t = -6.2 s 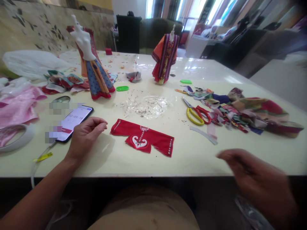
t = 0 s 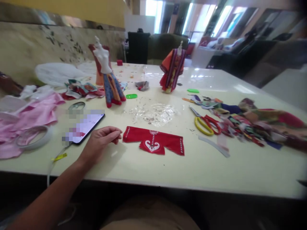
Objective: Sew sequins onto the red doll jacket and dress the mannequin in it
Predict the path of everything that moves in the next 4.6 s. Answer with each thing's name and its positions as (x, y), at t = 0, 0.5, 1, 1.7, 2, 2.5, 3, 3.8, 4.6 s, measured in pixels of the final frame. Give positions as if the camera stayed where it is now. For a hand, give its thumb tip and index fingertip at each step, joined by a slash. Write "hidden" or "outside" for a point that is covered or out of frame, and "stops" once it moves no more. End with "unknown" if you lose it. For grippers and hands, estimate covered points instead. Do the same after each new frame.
small metal thread snips: hidden (142, 133) (128, 128) (128, 130) (128, 131) (127, 133) (126, 133) (126, 133) hidden
left hand: (121, 132)/(121, 133) (118, 128)/(121, 130) (118, 128)/(119, 129) (118, 128)/(118, 128) (118, 129)/(118, 129) (119, 131)/(118, 130) (119, 133)/(117, 131) (119, 133)/(114, 129) (118, 131)/(118, 126)

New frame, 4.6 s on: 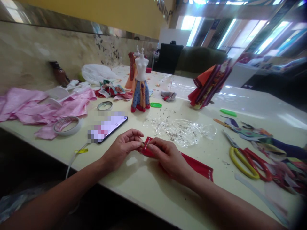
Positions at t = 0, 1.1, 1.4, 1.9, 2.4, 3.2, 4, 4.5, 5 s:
red doll jacket: (187, 161) (187, 161) (187, 161) (187, 161) (187, 161) (187, 161) (187, 161) (165, 163) (166, 161)
left hand: (142, 142)/(142, 136) (144, 142)/(142, 144) (144, 144)/(142, 145) (143, 141)/(143, 143) (142, 144)/(142, 146) (139, 137)/(138, 140) (141, 147)/(142, 149) (143, 149)/(143, 151) (143, 148)/(143, 150)
right hand: (148, 145)/(145, 151) (150, 144)/(147, 149) (148, 143)/(146, 153) (149, 141)/(148, 151) (147, 145)/(144, 152) (152, 144)/(155, 149) (154, 146)/(156, 149) stops

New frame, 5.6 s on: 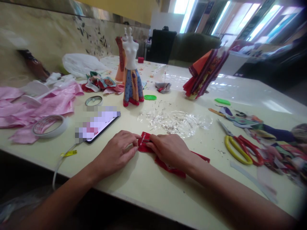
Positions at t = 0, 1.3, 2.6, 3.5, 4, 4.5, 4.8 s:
small metal thread snips: hidden hidden (150, 143) (151, 146) (159, 141) (152, 139) (149, 141)
left hand: (138, 147)/(137, 150) (137, 152)/(138, 154) (137, 148)/(138, 150) (135, 138)/(138, 140) (133, 135)/(137, 136) (135, 138)/(133, 139) (137, 139)/(135, 141)
right hand: (148, 142)/(154, 145) (147, 145)/(155, 146) (149, 145)/(158, 148) (151, 147)/(158, 150) (157, 143)/(165, 148) (151, 141)/(156, 143) (148, 143)/(151, 144)

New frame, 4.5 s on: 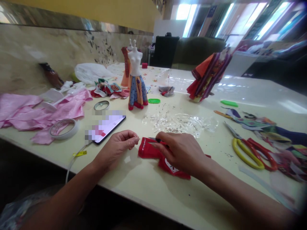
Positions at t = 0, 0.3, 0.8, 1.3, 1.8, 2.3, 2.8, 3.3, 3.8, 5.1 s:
small metal thread snips: (156, 141) (154, 143) (151, 144) stops
right hand: (156, 143)/(160, 145) (152, 144)/(156, 146) (150, 146)/(157, 150) (153, 145)/(158, 149) (150, 146)/(156, 150) (150, 145)/(156, 150) (149, 147)/(156, 150) (151, 145)/(155, 149) (150, 146)/(156, 149) (150, 145)/(153, 150)

